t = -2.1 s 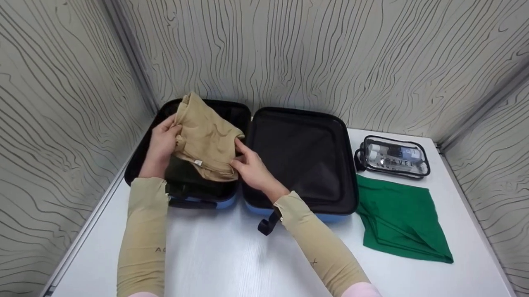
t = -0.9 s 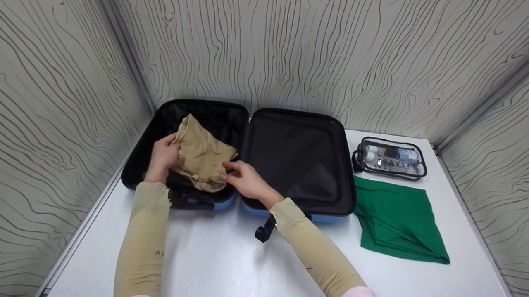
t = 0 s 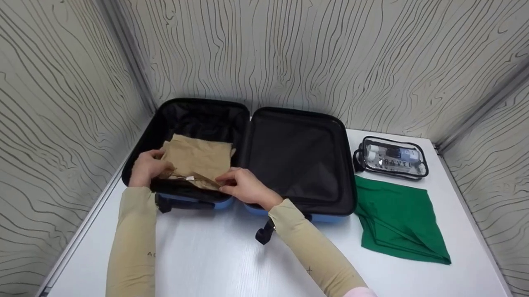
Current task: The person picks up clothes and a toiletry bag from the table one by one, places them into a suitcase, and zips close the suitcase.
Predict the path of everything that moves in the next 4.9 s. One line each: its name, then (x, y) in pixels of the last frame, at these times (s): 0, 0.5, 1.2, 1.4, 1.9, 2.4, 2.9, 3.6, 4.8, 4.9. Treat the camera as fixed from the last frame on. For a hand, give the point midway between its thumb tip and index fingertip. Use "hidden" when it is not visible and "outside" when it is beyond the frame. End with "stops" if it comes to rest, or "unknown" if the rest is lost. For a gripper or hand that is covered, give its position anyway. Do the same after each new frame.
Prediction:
left hand: (175, 165) (165, 178) (173, 150) (181, 146) (196, 140) (211, 138) (227, 136) (251, 139) (283, 160) (285, 160)
right hand: (224, 191) (224, 201) (234, 177) (243, 170) (263, 161) (288, 154) (311, 152) (333, 153) (363, 165) (367, 166)

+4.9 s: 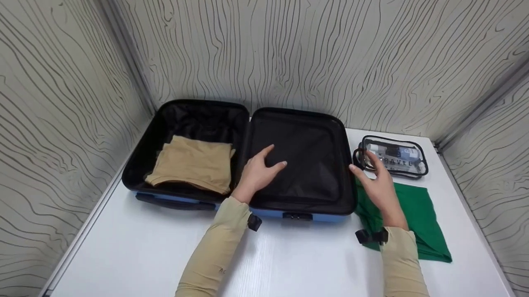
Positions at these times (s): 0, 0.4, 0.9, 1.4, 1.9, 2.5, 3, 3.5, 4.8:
left hand: (285, 160) (297, 161) (312, 159) (324, 160) (342, 168) (358, 166) (376, 174) (394, 191) (378, 222)
right hand: (367, 165) (381, 168) (395, 174) (405, 182) (421, 188) (430, 196) (436, 200) (438, 204) unknown

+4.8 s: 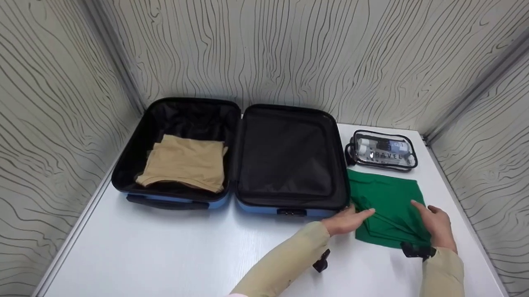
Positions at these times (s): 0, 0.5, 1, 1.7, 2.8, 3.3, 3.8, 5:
folded green garment: (390, 210) (389, 210) (391, 208) (401, 191) (416, 179) (416, 178) (400, 169) (355, 154)
left hand: (370, 215) (373, 223) (369, 221) (375, 218) (374, 172) (375, 173) (362, 164) (327, 142)

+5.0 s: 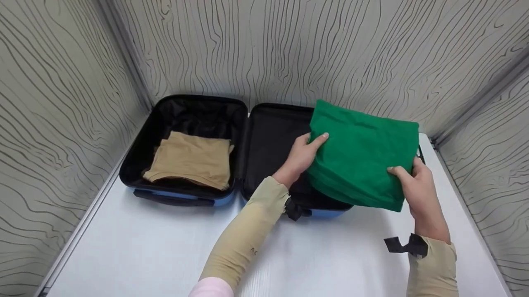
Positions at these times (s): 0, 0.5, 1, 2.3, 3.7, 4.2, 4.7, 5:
folded green garment: (363, 155) (346, 148) (330, 144) (291, 127) (219, 116) (206, 131) (201, 145) (199, 148)
left hand: (335, 143) (320, 135) (307, 130) (268, 117) (197, 99) (183, 112) (186, 129) (183, 134)
right hand: (402, 165) (382, 157) (366, 152) (332, 135) (261, 140) (245, 153) (233, 169) (229, 174)

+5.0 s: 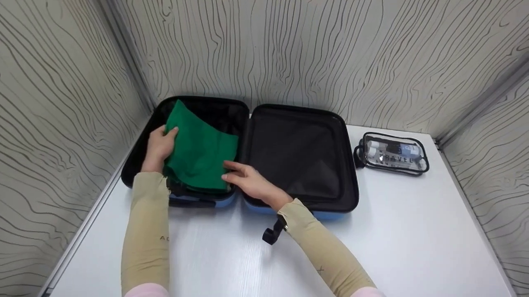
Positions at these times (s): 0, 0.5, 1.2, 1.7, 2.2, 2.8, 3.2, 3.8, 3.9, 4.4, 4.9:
left hand: (184, 136) (168, 147) (172, 148) (196, 131) (221, 130) (245, 140) (261, 150) (271, 161) (272, 162) (282, 167) unknown
right hand: (230, 176) (225, 184) (226, 182) (251, 158) (290, 143) (342, 140) (374, 143) (397, 154) (398, 156) (393, 169) (390, 179)

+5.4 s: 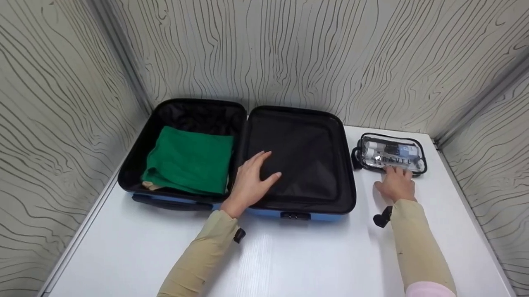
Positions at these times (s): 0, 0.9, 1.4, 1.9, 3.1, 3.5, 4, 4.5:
clear toiletry bag with black trim: (392, 154) (392, 171) (396, 187) (397, 190) (397, 190) (396, 190) (396, 190) (399, 203)
right hand: (388, 183) (385, 199) (385, 214) (397, 206) (435, 200) (435, 203) (441, 212) (442, 224)

